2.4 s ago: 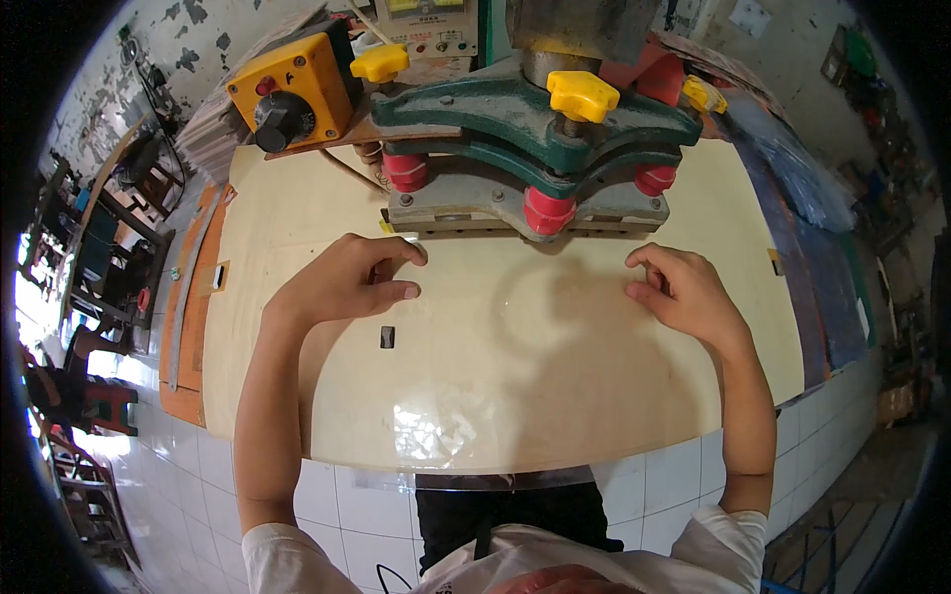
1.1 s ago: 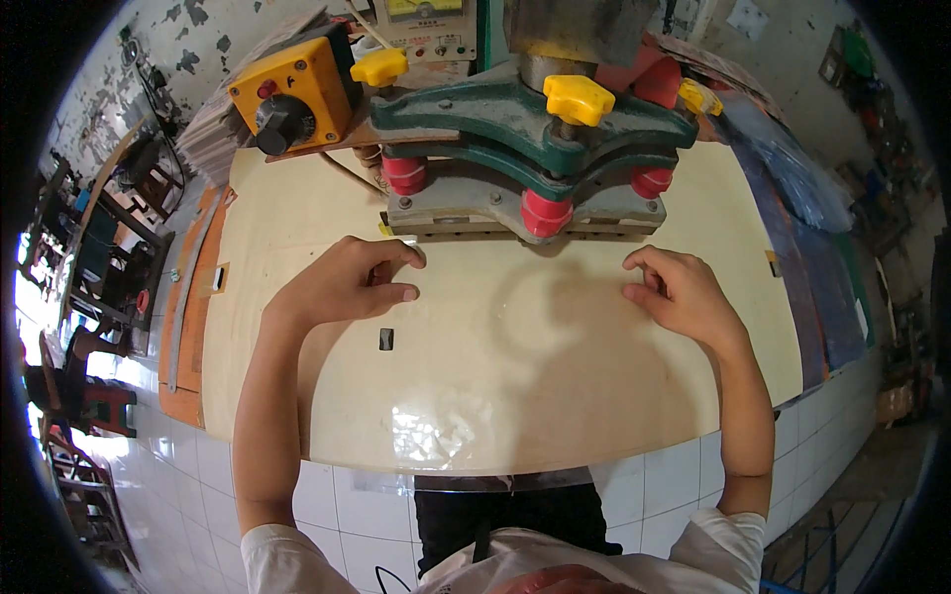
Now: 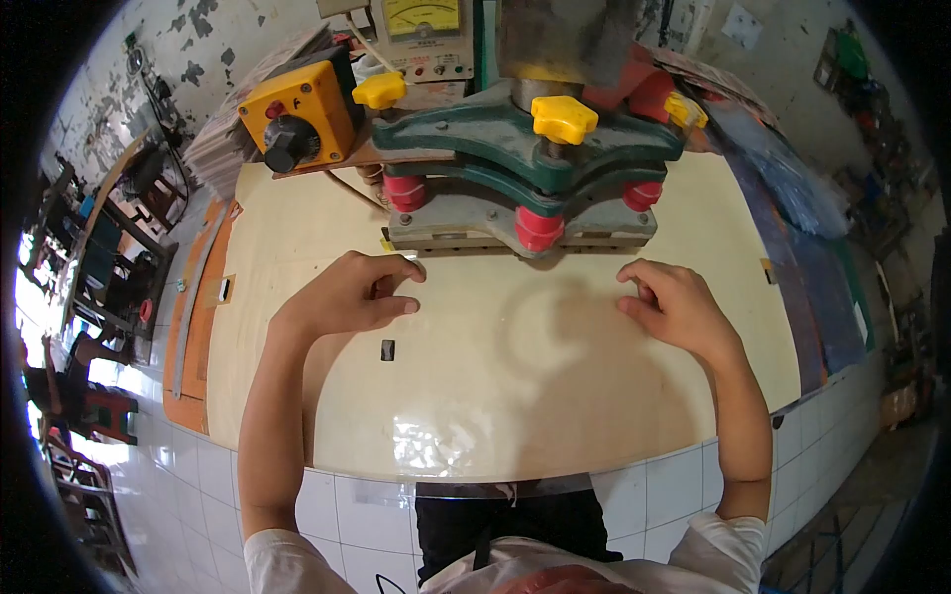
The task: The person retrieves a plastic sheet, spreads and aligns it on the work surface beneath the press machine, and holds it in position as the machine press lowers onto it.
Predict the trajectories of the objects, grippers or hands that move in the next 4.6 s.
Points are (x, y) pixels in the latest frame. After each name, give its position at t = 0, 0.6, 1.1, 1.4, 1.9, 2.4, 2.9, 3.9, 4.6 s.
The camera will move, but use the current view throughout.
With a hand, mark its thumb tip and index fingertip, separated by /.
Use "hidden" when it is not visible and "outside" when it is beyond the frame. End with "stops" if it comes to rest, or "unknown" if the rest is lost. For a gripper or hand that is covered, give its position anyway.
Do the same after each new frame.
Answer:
right hand: (626, 306)/(625, 282) (625, 307)/(626, 282) (625, 306)/(626, 282) (622, 307)/(626, 282) (623, 307)/(626, 283) (626, 303)/(626, 282) (627, 304)/(626, 281) (646, 267)/(646, 264) (827, 375)/(830, 391)

